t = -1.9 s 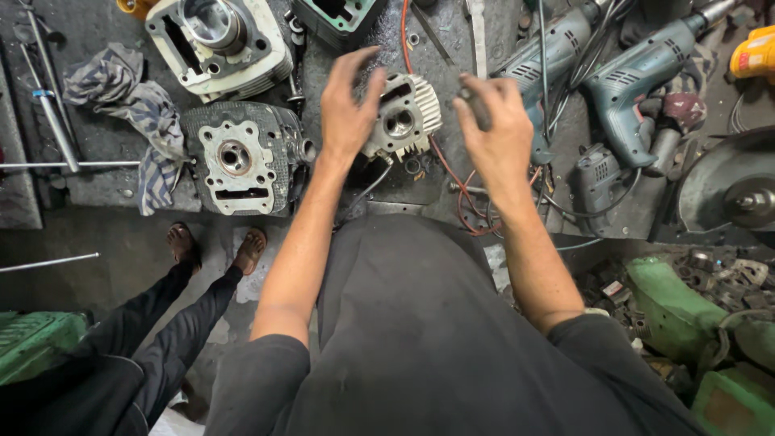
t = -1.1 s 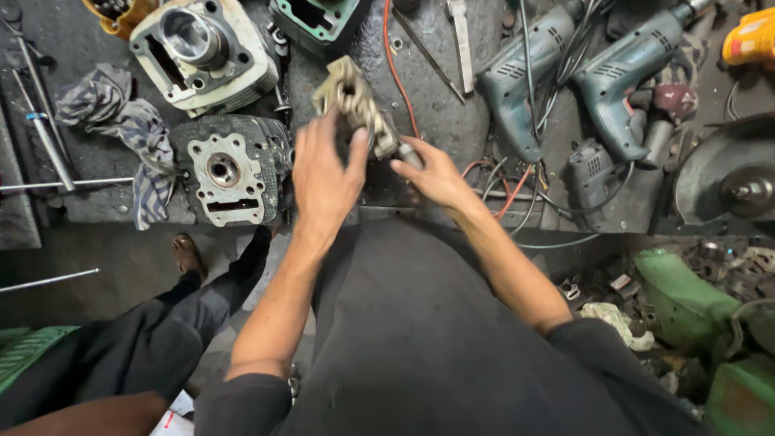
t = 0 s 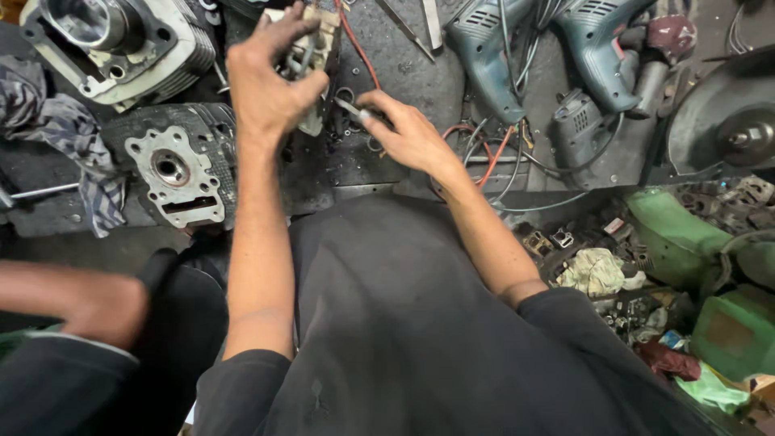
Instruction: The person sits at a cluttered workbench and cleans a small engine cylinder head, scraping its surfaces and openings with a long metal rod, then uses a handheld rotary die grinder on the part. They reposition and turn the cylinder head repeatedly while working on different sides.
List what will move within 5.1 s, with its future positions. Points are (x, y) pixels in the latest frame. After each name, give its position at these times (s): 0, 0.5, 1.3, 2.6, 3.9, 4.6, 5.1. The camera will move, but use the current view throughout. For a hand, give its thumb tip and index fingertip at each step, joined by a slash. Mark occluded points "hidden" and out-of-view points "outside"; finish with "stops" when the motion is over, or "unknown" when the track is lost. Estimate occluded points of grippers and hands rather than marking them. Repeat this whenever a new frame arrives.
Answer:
short cylindrical metal tool with pale tip: (368, 117) (358, 113) hidden hidden (358, 117) (355, 100) (350, 79)
left hand: (318, 73)/(308, 20) (325, 74)/(320, 27) (327, 68)/(307, 29) (325, 69)/(321, 48) (307, 44)/(294, 38) (307, 45)/(297, 38) (309, 34)/(299, 20)
right hand: (363, 121)/(360, 102) (350, 115)/(350, 104) (351, 90)/(348, 74) (345, 112)/(344, 96) (345, 113)/(355, 112) (348, 105)/(354, 95) (346, 84)/(350, 69)

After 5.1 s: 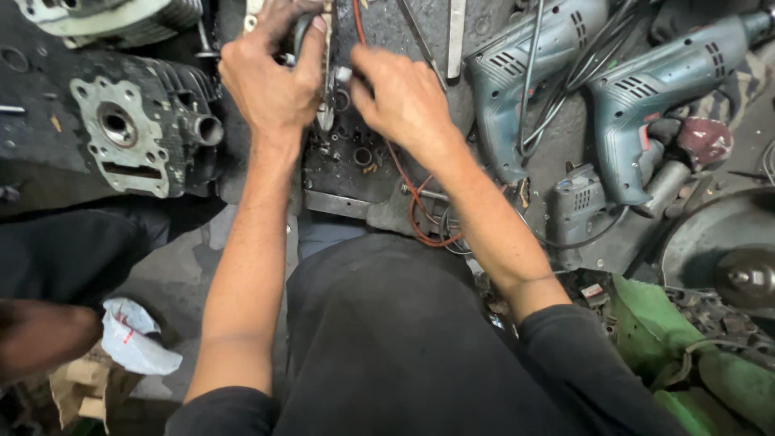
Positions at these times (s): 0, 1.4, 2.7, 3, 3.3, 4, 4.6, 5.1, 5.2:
small finned silver cylinder head: (305, 55) (323, 31) (324, 82) (315, 66) (321, 72) stops
short cylindrical metal tool with pale tip: (356, 80) (434, 141) (435, 159) (385, 142) (363, 105) (363, 105) (359, 101) stops
left hand: (315, 20)/(308, 0) (316, 37)/outside (328, 43)/(313, 22) (327, 38)/(291, 2) (334, 43)/(314, 0) (339, 44)/(318, 3) stops
right hand: (350, 84)/(359, 68) (416, 133)/(421, 135) (414, 163)/(427, 142) (367, 147)/(377, 114) (350, 115)/(362, 99) (349, 114)/(363, 104) (347, 111)/(359, 95) stops

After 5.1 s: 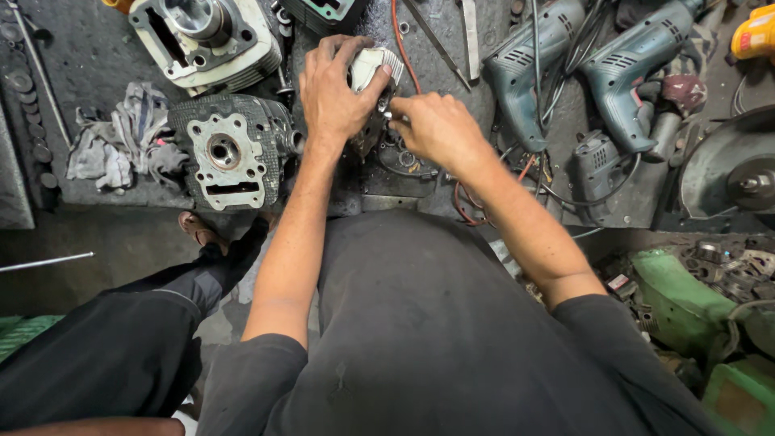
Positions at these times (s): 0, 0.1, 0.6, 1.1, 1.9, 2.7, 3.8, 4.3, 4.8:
short cylindrical metal tool with pale tip: (394, 114) (398, 111) (419, 98) (404, 140) (407, 146) (410, 118) (408, 117) (402, 112) (453, 22)
left hand: (387, 72)/(369, 45) (387, 69)/(368, 44) (381, 64)/(362, 43) (372, 67)/(352, 47) (362, 81)/(342, 60) (363, 62)/(357, 40) (366, 71)/(359, 48) stops
right hand: (393, 122)/(397, 107) (393, 122)/(398, 109) (406, 106)/(415, 97) (390, 129)/(396, 133) (387, 141)/(392, 143) (392, 104)/(394, 105) (390, 107)/(391, 113) (385, 95)/(388, 98) (453, 3)/outside

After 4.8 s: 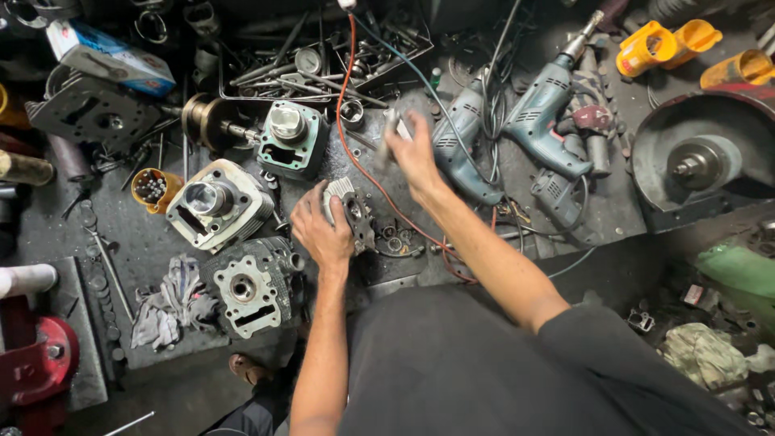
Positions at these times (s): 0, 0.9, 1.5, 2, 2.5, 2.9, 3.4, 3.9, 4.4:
small finned silver cylinder head: (348, 214) (348, 214) (349, 216) (336, 203) (338, 217) (349, 229) (352, 233) (336, 208) (341, 209)
short cylindrical metal tool with pale tip: (390, 139) (389, 110) stops
gray-green electric drill with grinding bit: (460, 131) (457, 134) (536, 199) (552, 210) (504, 247) (498, 271) (505, 259) (494, 266) (458, 263)
left hand: (337, 198)/(323, 181) (344, 198)/(326, 178) (345, 203)/(327, 183) (316, 194)/(299, 174) (306, 205)/(285, 201) (330, 215)/(316, 200) (352, 212)/(308, 196) (340, 194)/(301, 182) (321, 183)/(328, 177)
right hand: (380, 131)/(396, 108) (454, 179)/(481, 118) (558, 285)/(538, 237) (574, 302)/(553, 243) (555, 319)/(521, 271) (558, 331)/(526, 296) (557, 327)/(535, 294) (546, 332)/(524, 292) (511, 312)/(482, 244)

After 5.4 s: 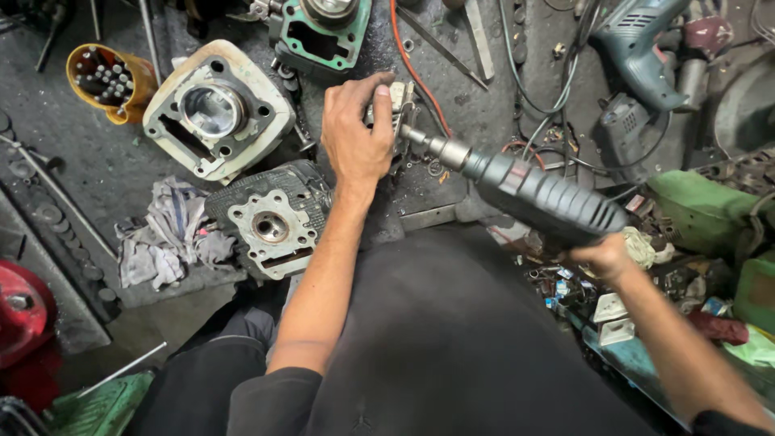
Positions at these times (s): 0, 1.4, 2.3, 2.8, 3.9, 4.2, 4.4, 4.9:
small finned silver cylinder head: (390, 119) (376, 127) (381, 120) (372, 115) (382, 123) (379, 119) (374, 109) (380, 122)
gray-green electric drill with grinding bit: (545, 200) (514, 171) (496, 180) (493, 205) (511, 161) (474, 199) (463, 160) (599, 104)
left hand: (383, 89)/(388, 77) (352, 87)/(348, 74) (360, 95)/(355, 78) (349, 85)/(346, 69) (365, 104)/(365, 81) (357, 99)/(356, 79) (349, 93)/(350, 73) (350, 96)/(352, 77)
right hand: (572, 258)/(556, 215) (565, 227)/(543, 189) (593, 215)/(504, 141) (606, 246)/(530, 156) (629, 175)/(519, 109) (581, 214)/(497, 145) (552, 174)/(485, 119) (654, 176)/(646, 75)

